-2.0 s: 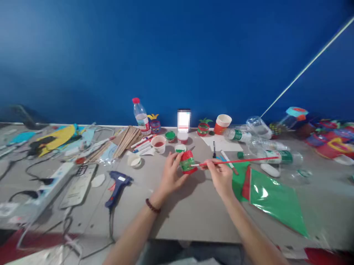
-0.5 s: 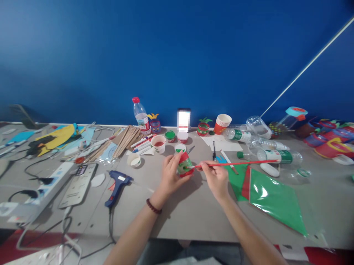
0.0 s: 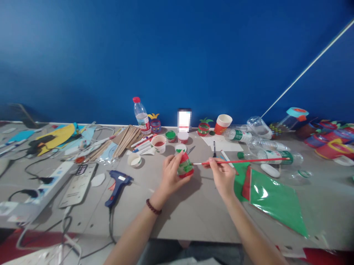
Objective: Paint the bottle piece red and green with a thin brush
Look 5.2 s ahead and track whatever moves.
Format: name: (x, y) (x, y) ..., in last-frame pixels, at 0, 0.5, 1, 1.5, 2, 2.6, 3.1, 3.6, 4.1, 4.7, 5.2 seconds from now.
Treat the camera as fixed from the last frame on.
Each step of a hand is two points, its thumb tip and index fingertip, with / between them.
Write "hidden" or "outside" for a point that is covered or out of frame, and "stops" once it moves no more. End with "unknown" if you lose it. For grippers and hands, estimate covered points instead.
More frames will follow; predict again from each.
long thin red paintbrush: (239, 161) (238, 164) (229, 162) (241, 161) (235, 162) (231, 164) (244, 166) (240, 171) (233, 171) (239, 165) (236, 168)
right hand: (209, 159)/(207, 162) (206, 161)/(204, 166) (202, 162)/(199, 165) (210, 157)/(209, 161) (204, 161)/(202, 164) (200, 163)/(198, 166) (209, 161)/(206, 164) (205, 164)/(201, 167) (199, 168)/(195, 171) (207, 162)/(203, 166) (203, 165)/(200, 169)

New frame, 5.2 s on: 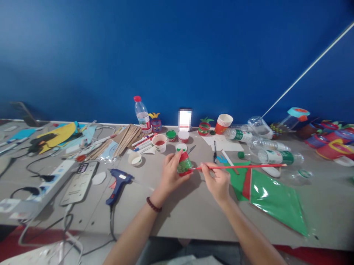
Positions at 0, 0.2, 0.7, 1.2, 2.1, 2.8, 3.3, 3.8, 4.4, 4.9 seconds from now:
long thin red paintbrush: (237, 167) (241, 166) (237, 163) (245, 160) (249, 164) (246, 163) (242, 163) (251, 162) (243, 163) (259, 166)
right hand: (204, 164)/(200, 168) (207, 163)/(204, 165) (205, 162)/(202, 166) (217, 155)/(214, 158) (215, 157)/(213, 159) (212, 159)/(209, 162) (212, 160)/(208, 163) (217, 156)/(214, 160) (210, 161)/(206, 165) (229, 154)/(224, 156)

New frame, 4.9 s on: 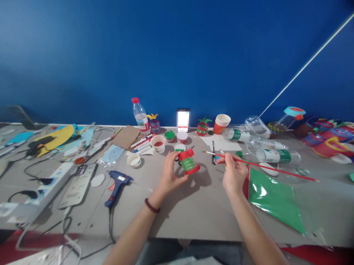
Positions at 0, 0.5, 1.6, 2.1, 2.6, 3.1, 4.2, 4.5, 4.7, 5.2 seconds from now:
red and green painted bottle piece: (189, 162) (193, 166) (185, 162) (187, 165) (186, 165) (186, 165) (195, 171) (192, 168) (192, 171) (192, 172)
long thin red paintbrush: (256, 165) (218, 175) (234, 163) (235, 161) (242, 160) (235, 164) (256, 155) (221, 131) (204, 125) (180, 144)
left hand: (186, 172)/(180, 153) (190, 178)/(184, 155) (189, 172)/(181, 152) (190, 174)/(185, 154) (191, 175)/(184, 154) (190, 174)/(183, 154) (195, 183)/(188, 158) (192, 175)/(184, 153) (191, 174)/(185, 155) (193, 175)/(186, 156)
right hand: (227, 153)/(222, 156) (197, 181)/(202, 151) (212, 160)/(203, 162) (209, 159)/(205, 162) (213, 158)/(209, 160) (210, 161)/(206, 162) (223, 147)/(220, 149) (198, 136)/(196, 139) (199, 127)/(199, 139) (191, 146)/(183, 145)

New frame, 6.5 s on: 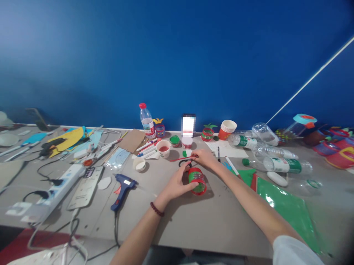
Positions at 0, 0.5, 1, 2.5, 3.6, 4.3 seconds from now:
red and green painted bottle piece: (197, 181) (197, 181) (197, 180) (194, 173) stops
long thin red paintbrush: (191, 157) (191, 157) (191, 158) (206, 145) (204, 141) (203, 142)
left hand: (198, 184)/(190, 162) (198, 185)/(191, 162) (198, 184)/(191, 162) (194, 171)/(187, 157) (191, 167)/(187, 155) (191, 167)/(187, 155)
right hand: (192, 157)/(190, 158) (192, 157)/(191, 158) (193, 157)/(191, 158) (193, 147)/(191, 149) stops

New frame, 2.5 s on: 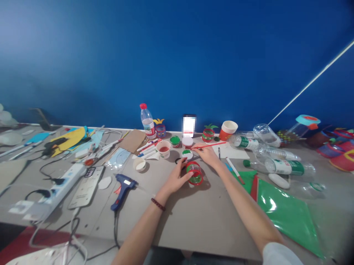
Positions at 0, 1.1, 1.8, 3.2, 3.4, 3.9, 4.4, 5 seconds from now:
long thin red paintbrush: (206, 146) (204, 142) (204, 143) (205, 141) (209, 141) (204, 142) (205, 142) (212, 138)

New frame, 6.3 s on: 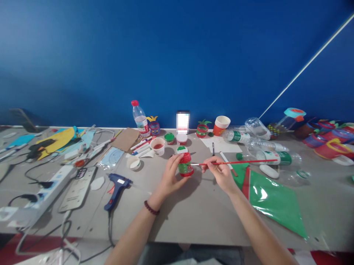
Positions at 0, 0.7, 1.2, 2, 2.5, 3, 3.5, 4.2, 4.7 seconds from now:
long thin red paintbrush: (233, 163) (239, 161) (233, 162) (235, 161) (237, 160) (233, 164) (241, 161) (239, 163) (236, 166)

